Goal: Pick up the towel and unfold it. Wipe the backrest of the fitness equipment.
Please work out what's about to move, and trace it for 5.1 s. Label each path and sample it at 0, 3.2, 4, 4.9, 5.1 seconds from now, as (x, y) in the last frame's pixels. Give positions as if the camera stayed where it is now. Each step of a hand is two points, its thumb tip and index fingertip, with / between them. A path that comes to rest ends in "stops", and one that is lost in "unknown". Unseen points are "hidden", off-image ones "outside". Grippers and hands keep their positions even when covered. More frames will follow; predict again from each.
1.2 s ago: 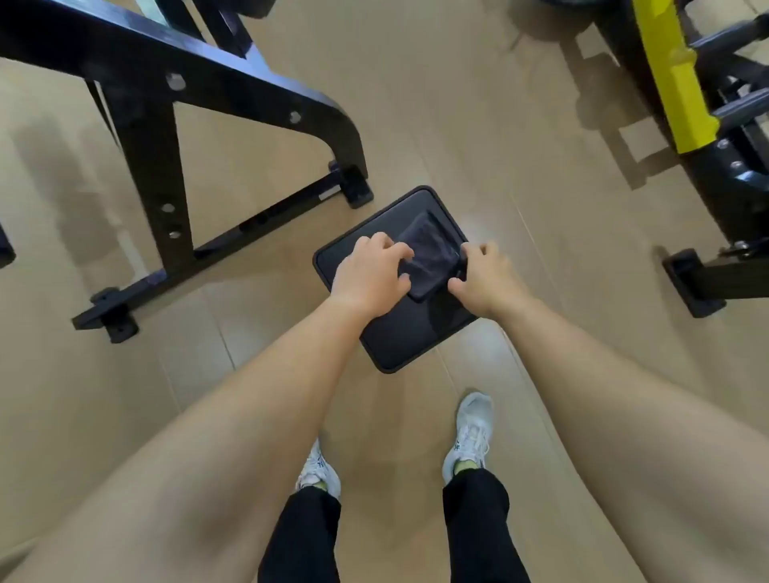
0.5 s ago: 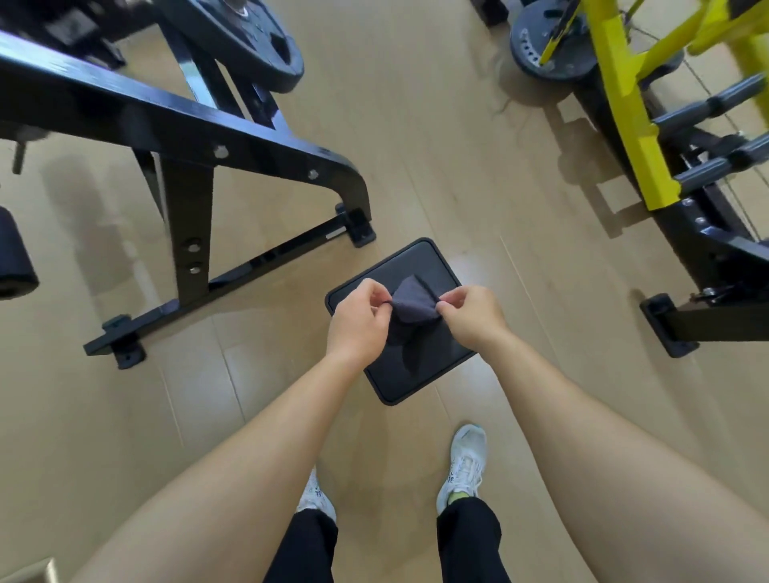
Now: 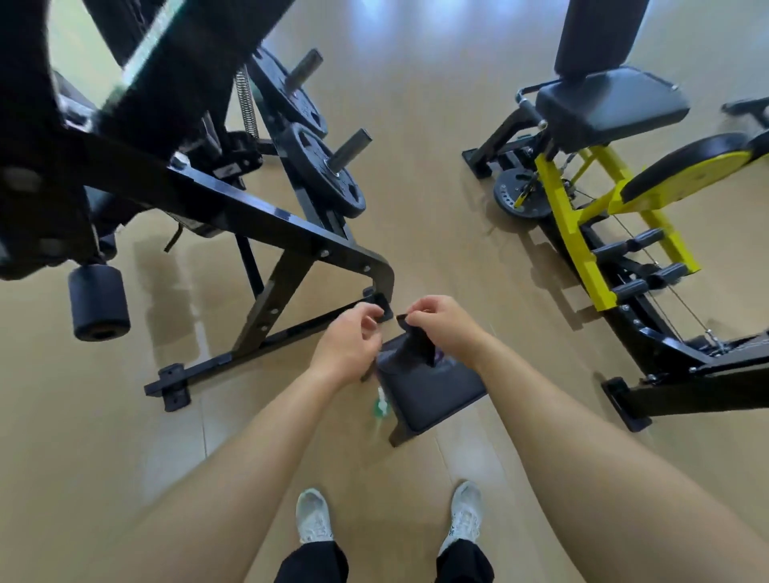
purple and dark gray towel: (417, 344) outside outside outside outside
left hand: (382, 333)/(385, 314) outside outside outside outside
right hand: (409, 322)/(407, 327) outside outside outside outside

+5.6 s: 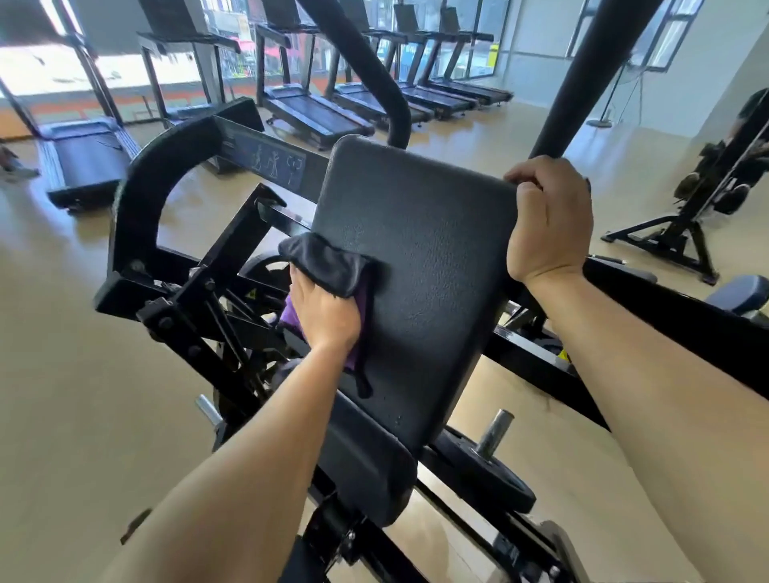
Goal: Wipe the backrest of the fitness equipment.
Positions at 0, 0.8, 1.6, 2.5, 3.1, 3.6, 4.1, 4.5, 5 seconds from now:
purple and dark gray towel: (327, 295) (327, 317) (425, 196) (476, 224) (503, 220) (383, 177) (316, 247) (333, 203) (288, 329)
left hand: (343, 273)/(310, 256) (366, 315)/(315, 281) (497, 173)/(495, 188) (504, 309)/(520, 285) (526, 200)/(523, 180) (372, 131)/(381, 145) (307, 245)/(316, 252) (341, 179)/(334, 182) (291, 327)/(286, 328)
right hand: (529, 184)/(505, 183) (536, 185)/(509, 182) (578, 181)/(553, 186) (588, 232)/(594, 244) (582, 230)/(592, 241) (454, 149)/(453, 168) (447, 147)/(459, 168) (443, 149)/(466, 161) (431, 147)/(460, 145)

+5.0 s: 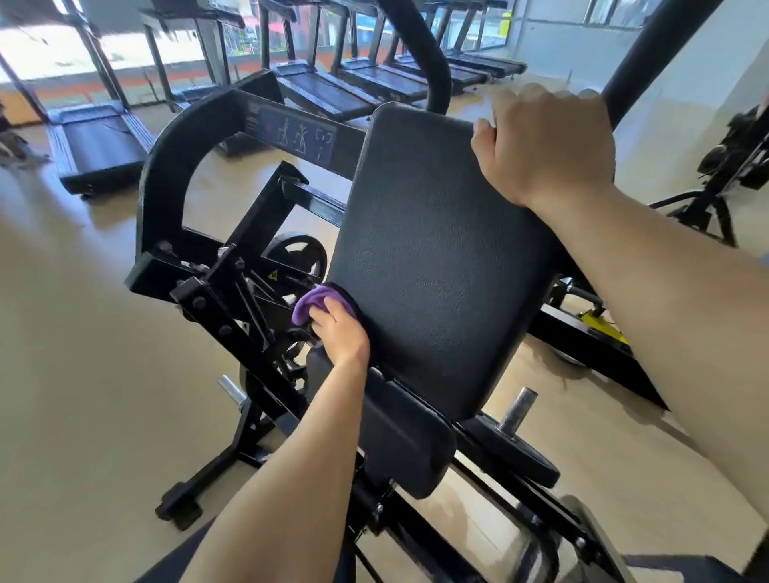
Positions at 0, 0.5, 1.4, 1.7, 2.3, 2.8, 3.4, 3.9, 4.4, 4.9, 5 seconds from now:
purple and dark gray towel: (322, 307) (396, 336) (418, 291) (508, 127) (520, 169) (501, 286) (442, 419) (391, 381) (340, 337) (380, 311) (401, 289)
left hand: (326, 305)/(319, 306) (421, 325)/(403, 314) (485, 309)/(453, 268) (592, 165)/(597, 110) (508, 226)/(490, 158) (477, 331)/(491, 278) (407, 415)/(413, 411) (353, 346)/(381, 341) (312, 315)/(339, 310) (390, 320)/(393, 293) (419, 312)/(414, 269)
right hand: (485, 110)/(513, 109) (492, 116)/(518, 112) (513, 122)/(515, 117) (594, 141)/(596, 74) (558, 154)/(582, 102) (503, 319)/(563, 284) (445, 428)/(444, 405) (467, 402)/(419, 372) (381, 362)/(360, 346) (466, 387)/(454, 360) (490, 361)/(477, 329)

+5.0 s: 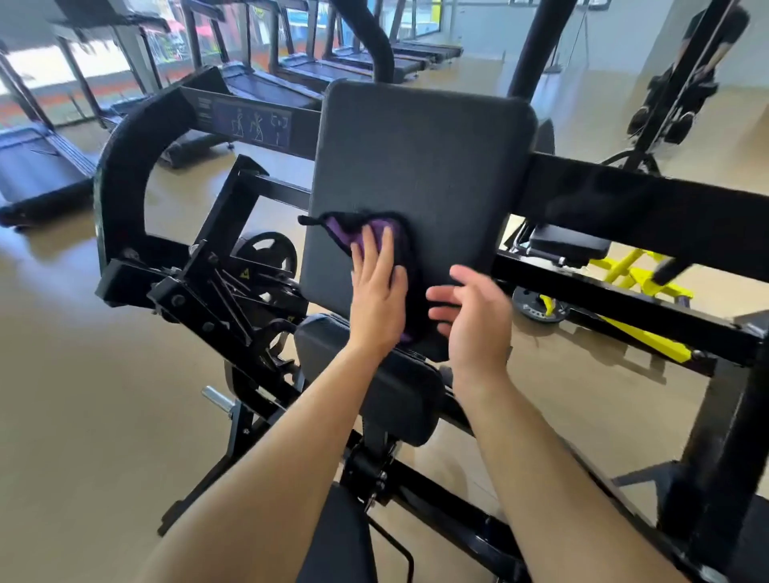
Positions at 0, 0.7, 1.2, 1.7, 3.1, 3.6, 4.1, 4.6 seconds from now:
purple and dark gray towel: (375, 250) (371, 237) (394, 127) (318, 283) (358, 352) (379, 369) (383, 368) (372, 361)
left hand: (394, 268)/(384, 231) (390, 269)/(375, 225) (395, 152)/(390, 108) (305, 257)/(307, 264) (403, 383)/(407, 359) (422, 386)/(428, 365) (417, 382)/(419, 361) (373, 348)/(375, 337)
right hand: (461, 292)/(447, 268) (496, 238)/(486, 215) (418, 236)/(407, 232) (396, 283)/(381, 292) (384, 376)/(387, 353) (419, 389)/(426, 365) (417, 405)/(430, 367) (385, 393)/(400, 353)

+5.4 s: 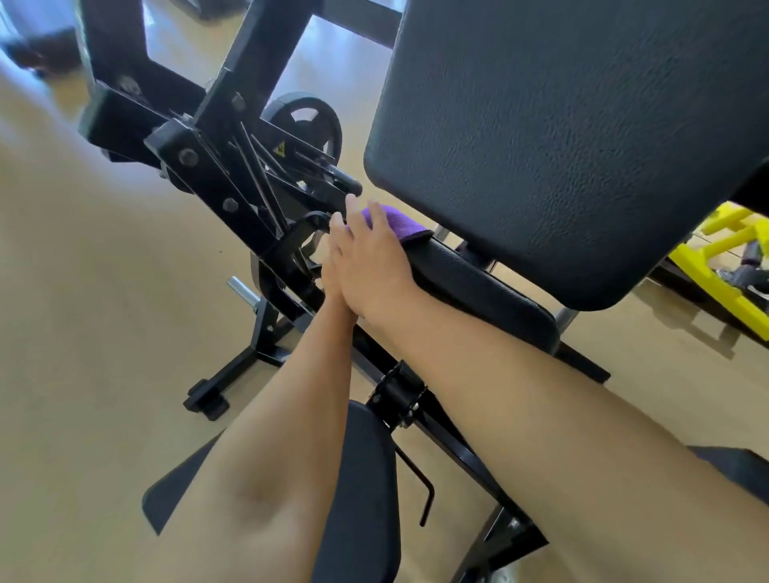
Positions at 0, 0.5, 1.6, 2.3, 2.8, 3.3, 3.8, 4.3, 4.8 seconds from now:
purple and dark gray towel: (384, 228) (376, 234) hidden hidden (414, 226) (577, 361) (466, 405) (385, 359) (433, 276)
left hand: (358, 229)/(331, 200) (381, 269)/(357, 227) unknown
right hand: (335, 260)/(332, 219) (369, 298)/(333, 255) unknown

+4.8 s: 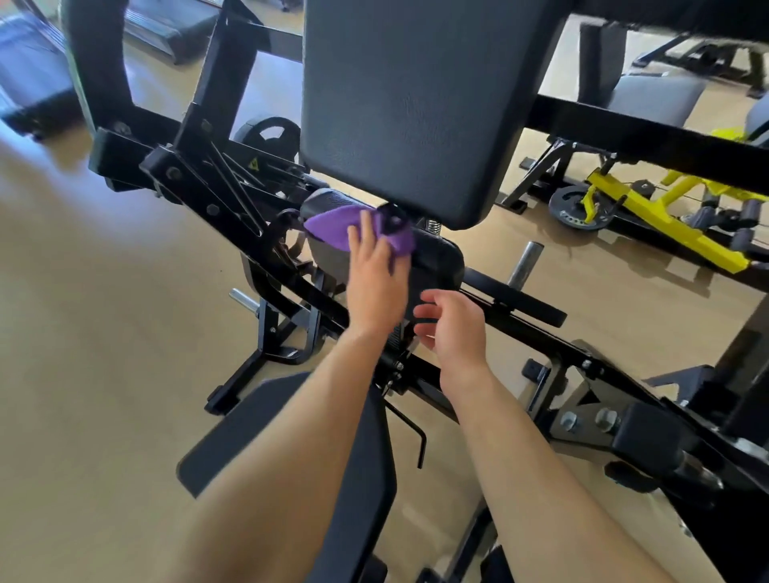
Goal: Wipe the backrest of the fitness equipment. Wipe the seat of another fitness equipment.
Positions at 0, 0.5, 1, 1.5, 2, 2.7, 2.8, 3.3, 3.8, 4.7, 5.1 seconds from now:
purple and dark gray towel: (361, 230) (412, 375) (473, 564) outside outside outside outside outside outside outside outside
left hand: (405, 256)/(400, 255) (390, 355)/(414, 350) outside outside outside outside outside outside outside outside outside
right hand: (434, 302)/(418, 294) (443, 373)/(418, 380) (481, 523)/(466, 519) outside outside outside outside outside outside outside outside

